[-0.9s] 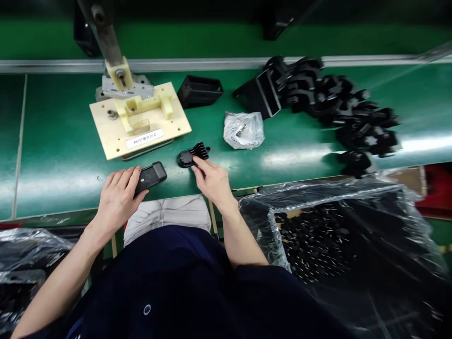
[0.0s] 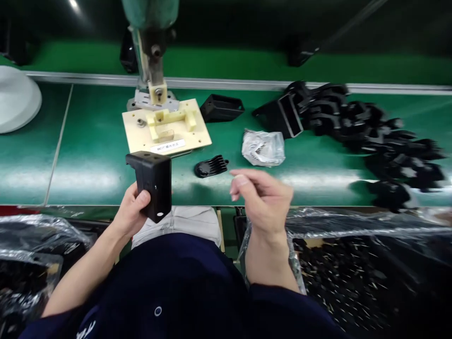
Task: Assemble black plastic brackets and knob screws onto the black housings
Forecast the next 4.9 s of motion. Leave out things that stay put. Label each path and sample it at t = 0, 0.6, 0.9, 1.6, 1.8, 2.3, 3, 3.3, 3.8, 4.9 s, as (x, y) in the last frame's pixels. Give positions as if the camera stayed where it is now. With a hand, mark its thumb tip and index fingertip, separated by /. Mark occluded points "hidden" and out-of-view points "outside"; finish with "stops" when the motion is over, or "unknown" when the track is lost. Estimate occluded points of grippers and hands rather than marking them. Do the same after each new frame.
black plastic housing: (153, 185) (173, 187) (174, 219) (149, 211) (153, 207) (157, 205) (159, 204) (157, 198) (151, 198) (146, 194)
black ribbed plastic bracket: (211, 167) (211, 167) (211, 167) (203, 169) (198, 173) (196, 176) (200, 182) (187, 173) (179, 172) (190, 169)
left hand: (149, 190)/(160, 181) (162, 212)/(165, 205) (170, 234)/(174, 206) (138, 200)/(164, 197) (144, 198)/(165, 196) (153, 194)/(164, 202) (158, 195)/(161, 206) (159, 193)/(157, 196) (153, 190)/(151, 196) (142, 182)/(149, 190)
right hand: (233, 174)/(225, 172) (178, 207)/(185, 192) (175, 227)/(179, 214) (190, 179)/(191, 162) (189, 184)/(189, 169) (199, 185)/(204, 172) (204, 188)/(198, 181) (188, 175)/(185, 174) (181, 182)/(182, 178) (194, 170)/(194, 156)

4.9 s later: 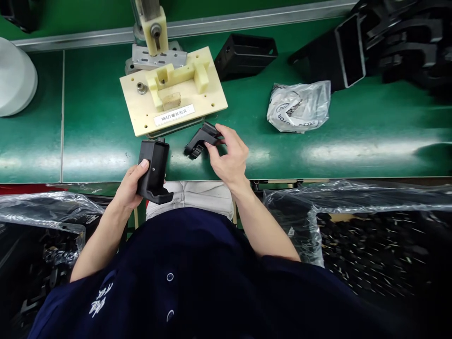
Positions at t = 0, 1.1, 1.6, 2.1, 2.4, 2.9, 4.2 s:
black plastic housing: (154, 170) (157, 173) (165, 172) (190, 162) (180, 156) (160, 153) (168, 149)
black ribbed plastic bracket: (203, 139) (191, 147) (206, 138) (206, 138) (206, 138) (200, 154) (231, 142)
left hand: (147, 157)/(158, 166) (154, 161)/(159, 172) (164, 163)/(164, 173) (195, 170)/(178, 143) (184, 168)/(164, 138) (167, 164)/(147, 132) (161, 158)/(168, 130)
right hand: (207, 142)/(207, 125) (188, 159)/(195, 135) (195, 165)/(213, 136) (209, 155)/(207, 143) (215, 152)/(209, 134) (197, 158)/(191, 140) (224, 148)/(223, 130)

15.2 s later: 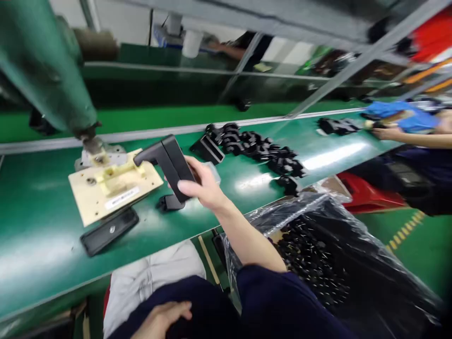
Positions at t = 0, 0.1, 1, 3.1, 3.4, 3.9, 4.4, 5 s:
black plastic housing: (109, 232) (109, 232) (109, 232) (109, 232) (109, 232) (109, 229) (117, 255) (121, 245)
black plastic housing: (172, 167) (172, 197) outside (1, 246) stops
black plastic housing: (42, 122) (42, 122) (42, 122) outside outside stops
right hand: (177, 180)/(171, 160) (177, 221)/(170, 184) (108, 302)/(103, 279) (147, 232)/(152, 236) (146, 231)/(150, 237) (142, 234)/(140, 230) (123, 265)/(125, 243) (127, 262)/(127, 245)

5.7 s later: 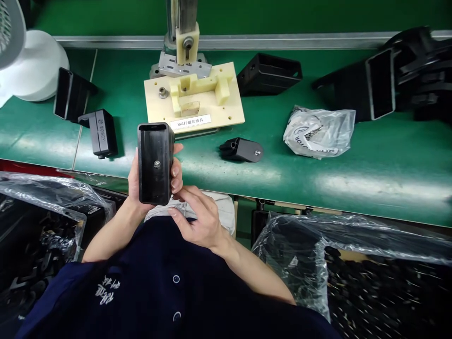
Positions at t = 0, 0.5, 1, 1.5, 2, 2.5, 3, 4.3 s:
black plastic housing: (155, 164) (160, 168) (173, 168) (186, 168) (196, 180) (219, 181) (229, 186) (367, 183)
right hand: (170, 205)/(170, 192) (172, 207)/(174, 194) (177, 206)/(187, 177) (191, 205)/(193, 163) (227, 167)/(197, 165) (228, 153)/(193, 159) (250, 159)/(202, 159) (340, 191)/(415, 188)

